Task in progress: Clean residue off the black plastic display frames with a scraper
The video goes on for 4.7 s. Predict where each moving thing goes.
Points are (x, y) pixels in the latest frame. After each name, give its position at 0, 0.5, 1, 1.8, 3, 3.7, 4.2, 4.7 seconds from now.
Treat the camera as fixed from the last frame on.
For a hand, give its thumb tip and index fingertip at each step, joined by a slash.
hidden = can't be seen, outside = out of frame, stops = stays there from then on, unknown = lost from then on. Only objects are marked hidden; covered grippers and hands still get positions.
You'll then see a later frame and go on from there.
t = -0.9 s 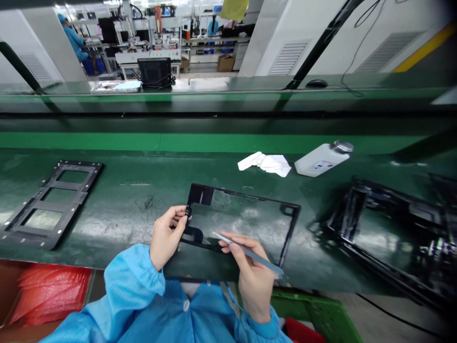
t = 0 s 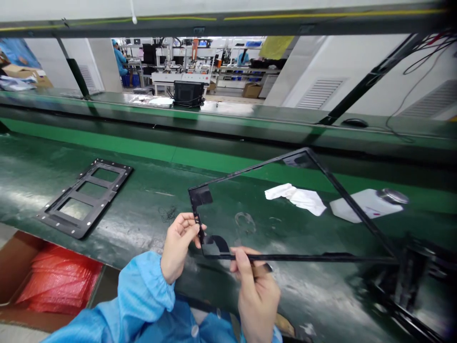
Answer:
black plastic display frame: (282, 212) (289, 221) (278, 222) (249, 217) (230, 229) (239, 254) stops
thin metal scraper: (259, 265) (247, 279) (253, 275) (269, 261) (268, 255) (271, 246) (236, 245) (234, 244)
left hand: (200, 223)/(196, 218) (191, 206)/(189, 197) (187, 209)/(187, 200) (189, 208)/(191, 200) (192, 219)/(197, 217) (206, 269)/(211, 257) stops
right hand: (240, 253)/(232, 254) (231, 264)/(225, 262) (235, 263)/(228, 269) (245, 249)/(242, 257) (249, 248)/(247, 258) (269, 242)/(257, 254) (224, 243)/(223, 244) (221, 242)/(220, 244)

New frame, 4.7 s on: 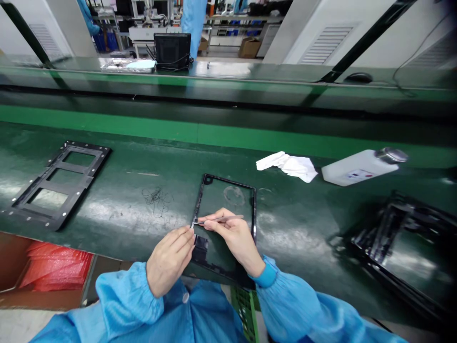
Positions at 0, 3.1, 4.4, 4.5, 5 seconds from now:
black plastic display frame: (225, 229) (223, 218) (224, 229) stops
thin metal scraper: (219, 220) hidden (221, 231) stops
left hand: (190, 247)/(199, 236) (198, 247)/(196, 242) (192, 246)/(198, 237) (192, 245)/(197, 238) (194, 223)/(195, 225)
right hand: (206, 220)/(206, 221) (207, 242)/(194, 239) (209, 231)/(203, 229) (210, 227)/(206, 225) (209, 228)/(203, 227)

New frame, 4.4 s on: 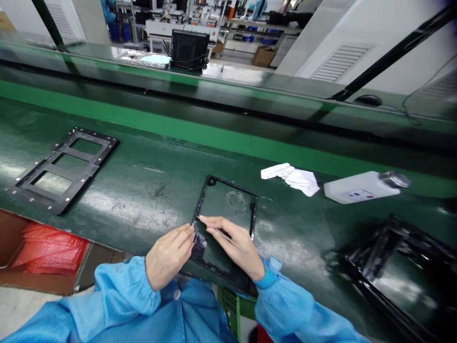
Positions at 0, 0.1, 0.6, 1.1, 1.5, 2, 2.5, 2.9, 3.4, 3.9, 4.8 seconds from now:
left hand: (192, 245)/(198, 236) (192, 243)/(198, 237) (196, 222)/(196, 224) (191, 224)/(189, 225) (195, 222)/(194, 225) (189, 202)/(188, 207) (197, 238)/(203, 206) unknown

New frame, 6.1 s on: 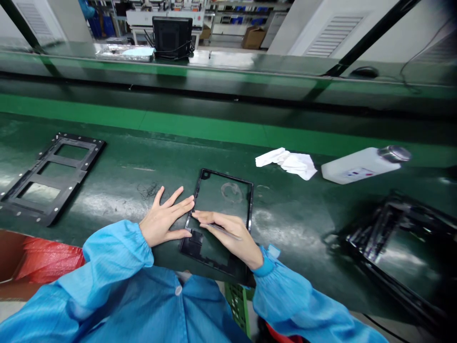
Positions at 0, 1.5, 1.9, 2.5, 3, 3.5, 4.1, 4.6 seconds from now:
left hand: (190, 233)/(196, 200) (191, 218)/(187, 211) (186, 208)/(188, 212) (182, 218)/(185, 190) (187, 234)/(193, 202) stops

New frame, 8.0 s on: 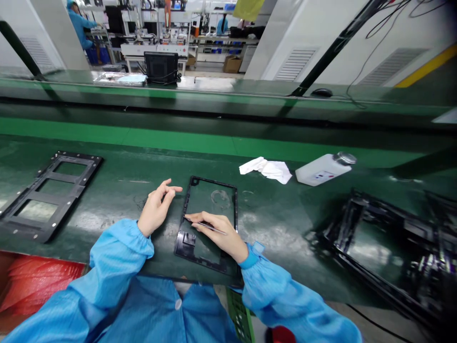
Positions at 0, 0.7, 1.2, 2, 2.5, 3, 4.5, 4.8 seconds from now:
thin metal scraper: (206, 226) (206, 225) (206, 226) (206, 226) (210, 214) (209, 213) stops
left hand: (174, 191)/(176, 196) (194, 187)/(194, 195) (163, 187)/(161, 191) (185, 227)/(188, 200) (188, 231)/(189, 197) stops
right hand: (195, 225)/(191, 224) (195, 224)/(189, 222) (195, 225)/(190, 224) (195, 224)/(190, 223) (197, 213)/(197, 214) stops

